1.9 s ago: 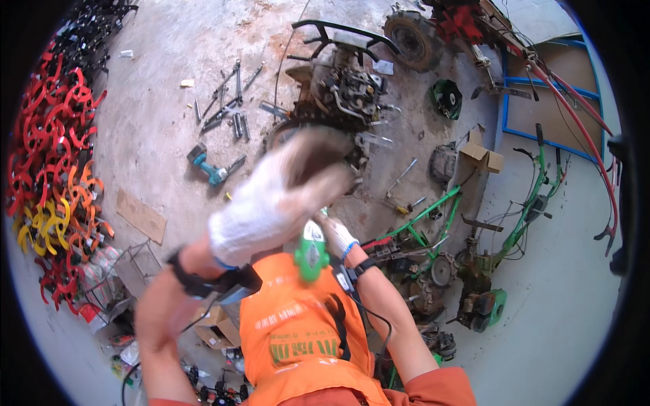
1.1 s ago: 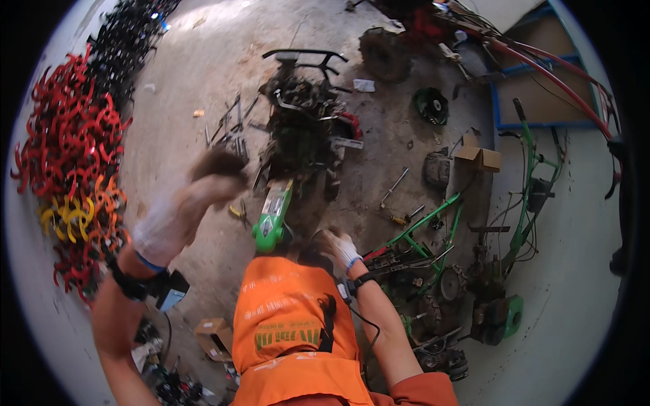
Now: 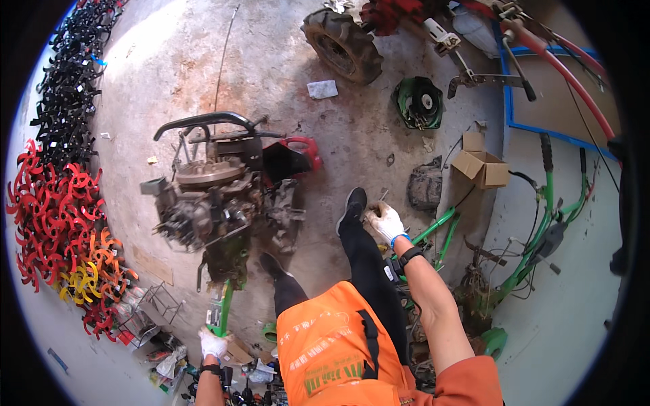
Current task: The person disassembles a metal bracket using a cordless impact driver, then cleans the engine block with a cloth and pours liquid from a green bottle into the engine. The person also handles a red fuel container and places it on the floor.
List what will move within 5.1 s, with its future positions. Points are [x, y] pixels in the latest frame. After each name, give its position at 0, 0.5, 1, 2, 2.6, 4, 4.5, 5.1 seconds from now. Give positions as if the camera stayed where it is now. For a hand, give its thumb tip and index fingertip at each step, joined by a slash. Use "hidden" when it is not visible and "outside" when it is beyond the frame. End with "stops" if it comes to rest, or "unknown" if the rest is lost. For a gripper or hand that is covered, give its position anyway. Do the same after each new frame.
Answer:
red cut-open plastic container: [291, 158] [291, 158] [288, 163] [367, 144] [438, 132] [462, 113] stops
tiller engine assembly with green handle column: [215, 203] [205, 222] [198, 215] [216, 189] [238, 156] [238, 146] [238, 148] [199, 223]
left hand: [233, 337]/[204, 326] [232, 345]/[200, 334] [245, 307]/[213, 297] [255, 257]/[225, 238] [270, 214]/[241, 193] [277, 201]/[246, 183] [274, 208]/[241, 192] [226, 349]/[195, 351]
right hand: [368, 214]/[371, 208] [319, 153]/[321, 149] [297, 149]/[302, 145] [388, 155]/[393, 154] [448, 156]/[449, 160] [465, 134]/[466, 141] [464, 128]/[462, 135] [464, 146]/[465, 145]

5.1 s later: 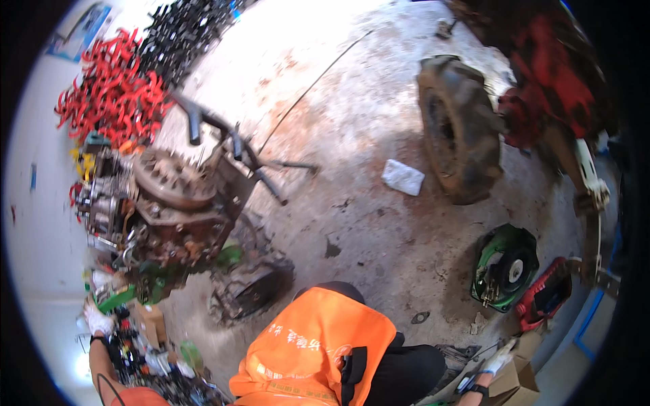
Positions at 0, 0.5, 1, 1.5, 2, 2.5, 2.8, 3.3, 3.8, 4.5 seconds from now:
tiller engine assembly with green handle column: [178, 213] [194, 228] [201, 238] [194, 240] [192, 218] [197, 210] [191, 203] [184, 213] [188, 220] [183, 226]
left hand: [110, 319]/[88, 293] [108, 321]/[96, 292] [111, 321]/[100, 295] [110, 322]/[103, 296] [109, 316]/[110, 295] [113, 303]/[114, 281] [113, 306]/[113, 288] [113, 307]/[109, 293] [132, 311]/[122, 294] [232, 345]/[208, 328]
right hand: [514, 339]/[516, 336] [410, 285]/[409, 278] [304, 351]/[310, 347] [248, 309]/[259, 308] [279, 329]/[290, 325] [296, 363]/[305, 360] [353, 361]/[358, 357] [441, 351]/[450, 346] [461, 325]/[473, 318] [487, 174]/[490, 162]

